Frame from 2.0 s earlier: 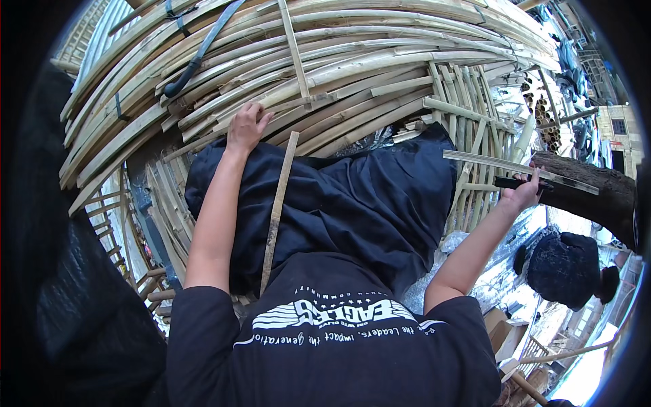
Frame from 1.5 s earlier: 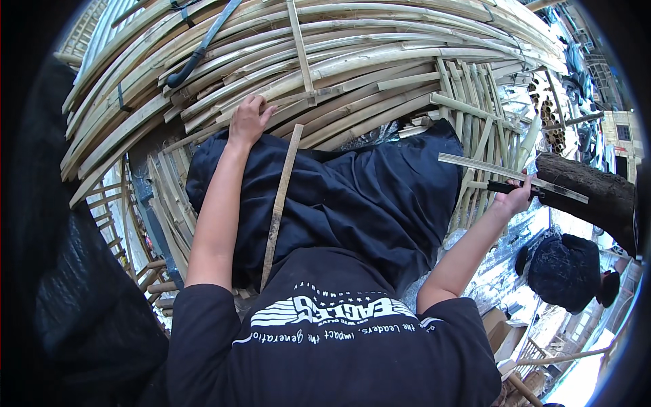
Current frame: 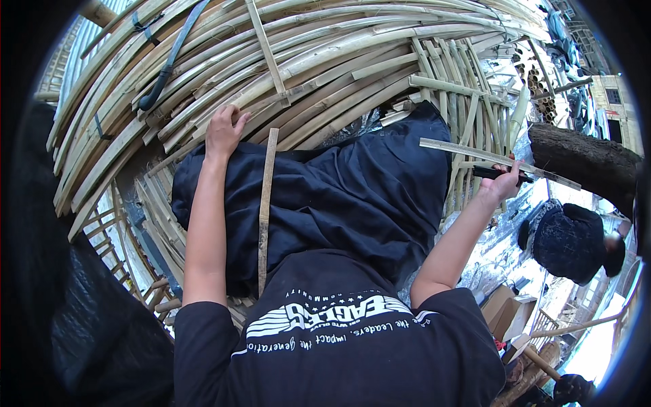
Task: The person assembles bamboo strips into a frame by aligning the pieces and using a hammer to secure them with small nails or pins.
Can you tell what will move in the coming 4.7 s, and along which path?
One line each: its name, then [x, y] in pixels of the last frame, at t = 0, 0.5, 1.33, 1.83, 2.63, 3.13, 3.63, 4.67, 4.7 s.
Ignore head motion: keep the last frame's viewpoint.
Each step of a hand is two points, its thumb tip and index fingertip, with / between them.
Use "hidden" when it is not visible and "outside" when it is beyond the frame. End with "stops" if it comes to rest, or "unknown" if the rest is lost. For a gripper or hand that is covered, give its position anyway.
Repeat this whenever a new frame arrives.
small black claw hammer: [500, 175] [494, 172] [500, 188] [464, 156] [419, 145] [412, 133] [397, 139] [380, 157] [379, 157]
gray-faced bamboo strip: [501, 161] [494, 158] [501, 173] [465, 134] [417, 122] [398, 139] [386, 139] [362, 137] [362, 136]
right hand: [518, 159]/[516, 161] [510, 157]/[510, 158] [518, 176]/[516, 176] [479, 133]/[485, 126] [420, 116]/[423, 107] [396, 123]/[399, 111] [382, 130]/[382, 116] [355, 169]/[353, 147] [355, 170]/[353, 147]

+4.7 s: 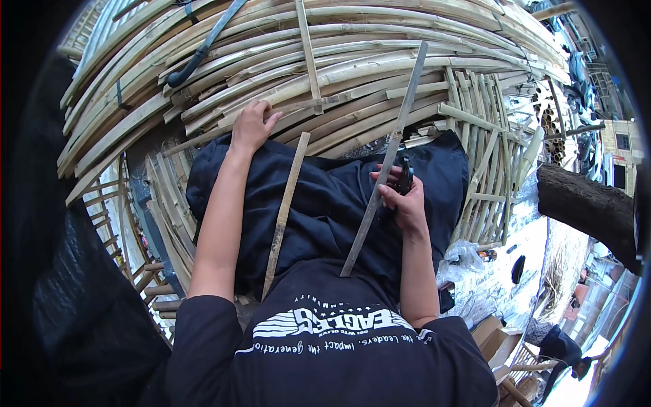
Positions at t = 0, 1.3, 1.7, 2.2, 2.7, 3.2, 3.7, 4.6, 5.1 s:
small black claw hammer: [404, 178] [343, 67] [352, 59] [356, 61] [353, 64] [354, 61] [447, 34] [480, 124] [398, 166]
gray-faced bamboo strip: [391, 156] [326, 64] [334, 62] [344, 67] [342, 70] [344, 67] [471, 21] [458, 95] [372, 123]
cross-joined pair of bamboo strips: [316, 103] [316, 103] [316, 103] [324, 103] [326, 103] [330, 101] [341, 50] [405, 64] [358, 78]
left hand: [280, 114]/[268, 112] [284, 116]/[272, 112] [282, 116]/[272, 112] [286, 112]/[276, 108] [289, 113]/[278, 107] [284, 117]/[278, 109] [261, 95]/[257, 78] [176, 101]/[161, 71] [294, 86]/[302, 65]
right hand: [379, 187]/[380, 165] [322, 56]/[325, 41] [333, 44]/[335, 33] [336, 42]/[337, 32] [332, 43]/[334, 34] [334, 39]/[337, 25] outside [440, 110]/[430, 83] [366, 164]/[366, 135]

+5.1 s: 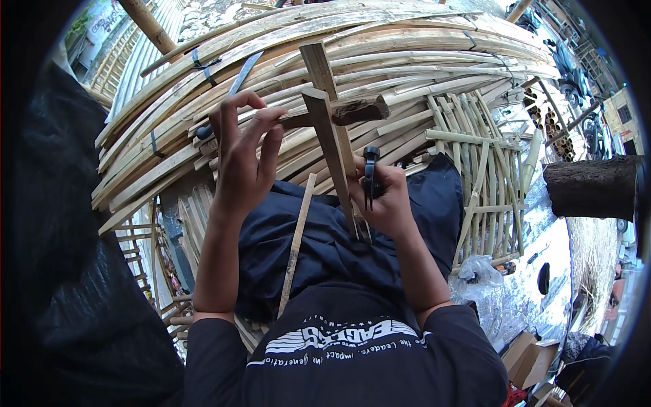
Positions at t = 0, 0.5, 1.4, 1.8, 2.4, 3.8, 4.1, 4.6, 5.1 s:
small black claw hammer: [370, 177] [363, 181] [367, 170] [360, 176] [355, 183] [352, 187] [350, 187] [339, 188] [340, 186]
gray-faced bamboo strip: [344, 148] [335, 158] [349, 144] [337, 148] [335, 163] [329, 155] [327, 156] [317, 154] [308, 154]
cross-joined pair of bamboo strips: [321, 115] [281, 110] [270, 102] [262, 112] [272, 105] [262, 96] [260, 96] [244, 95] [241, 103]
left hand: [280, 126]/[284, 112] [255, 127]/[282, 91] [240, 126]/[272, 85] [215, 127]/[276, 86] [259, 119]/[275, 86] [253, 117]/[265, 83] [254, 118]/[263, 82] [220, 105]/[251, 75] [205, 121]/[246, 79]
right hand: [344, 178]/[342, 157] [335, 181]/[334, 159] [342, 164]/[338, 145] [332, 175]/[330, 155] [335, 185]/[326, 160] [340, 186]/[326, 153] [329, 179]/[332, 170] [320, 192]/[313, 146] [311, 191]/[299, 147]

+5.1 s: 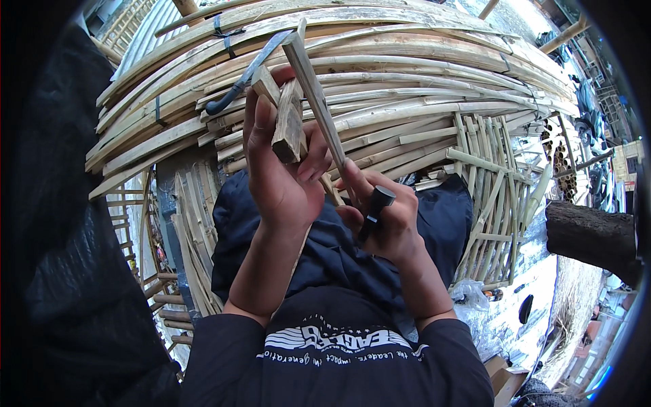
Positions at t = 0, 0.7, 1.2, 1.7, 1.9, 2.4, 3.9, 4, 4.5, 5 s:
small black claw hammer: [373, 212] [365, 211] [340, 149] [318, 108] [325, 109] [329, 111] [361, 112] [379, 117] [386, 277] [380, 278]
gray-faced bamboo strip: [343, 168] [330, 162] [323, 108] [331, 126] [335, 129] [341, 134] [339, 146] stops
cross-joined pair of bamboo strips: [285, 102] [277, 110] [279, 48] [303, 62] [308, 70] [315, 76] stops
left hand: [230, 114]/[289, 66] [218, 112]/[299, 63] [250, 47]/[306, 32] [297, 58]/[322, 52] [304, 65]/[327, 60] [314, 82]/[333, 84] [343, 141]/[339, 145] [340, 142]/[337, 145] [340, 138]/[336, 144] [339, 135]/[333, 142]
right hand: [336, 207]/[337, 161] [336, 200]/[323, 162] [330, 146]/[318, 111] [320, 115]/[328, 111] [326, 118]/[334, 114] [332, 119]/[337, 115] [339, 107]/[344, 98] [359, 103]/[358, 101] [385, 267]/[376, 270] [368, 296]/[377, 275]

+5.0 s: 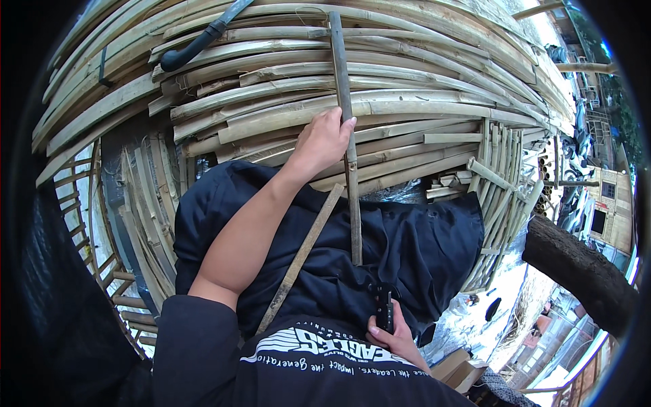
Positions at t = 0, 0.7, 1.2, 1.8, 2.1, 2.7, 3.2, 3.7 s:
small black claw hammer: [384, 307] [381, 32] [378, 26] [361, 26] [363, 25] [376, 24] [383, 24] [372, 31]
gray-faced bamboo strip: [349, 137] [347, 127] [350, 125] [348, 124] [347, 121] [350, 119] stops
right hand: [372, 329]/[380, 301] [375, 48]/[383, 37] [370, 37]/[378, 27] [361, 40]/[369, 27] [358, 37]/[368, 21] [363, 28]/[380, 7] [375, 25]/[388, 2] [367, 36]/[372, 12]

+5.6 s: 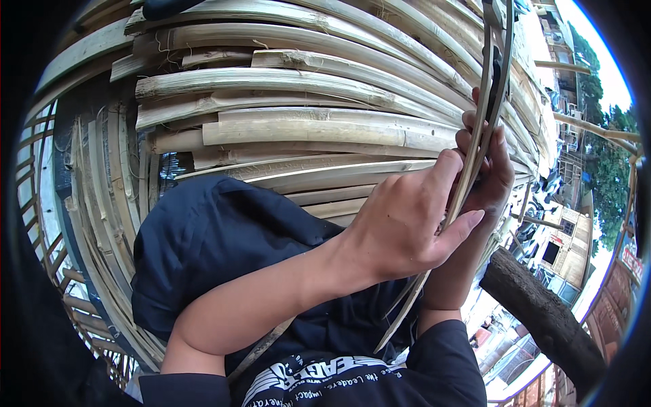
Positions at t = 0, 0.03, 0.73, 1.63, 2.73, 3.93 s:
small black claw hammer: [493, 86] [496, 86] [518, 129] [476, 140] [425, 140] [462, 125]
gray-faced bamboo strip: [484, 153] [486, 157] [517, 179] [473, 166] [404, 166] [375, 154]
cross-joined pair of bamboo strips: [492, 15] [498, 17] [568, 80] [492, 54] [406, 43] [367, 36]
left hand: [469, 214]/[460, 178] [469, 219]/[462, 183] [461, 233]/[470, 211] [487, 113]/[467, 66] [386, 19]/[409, 37] [392, 104]/[370, 84]
right hand: [501, 127]/[479, 105] [506, 132]/[481, 106] [529, 177]/[503, 113] [475, 181]/[458, 133] [404, 154]/[404, 123] [443, 134]/[449, 118]

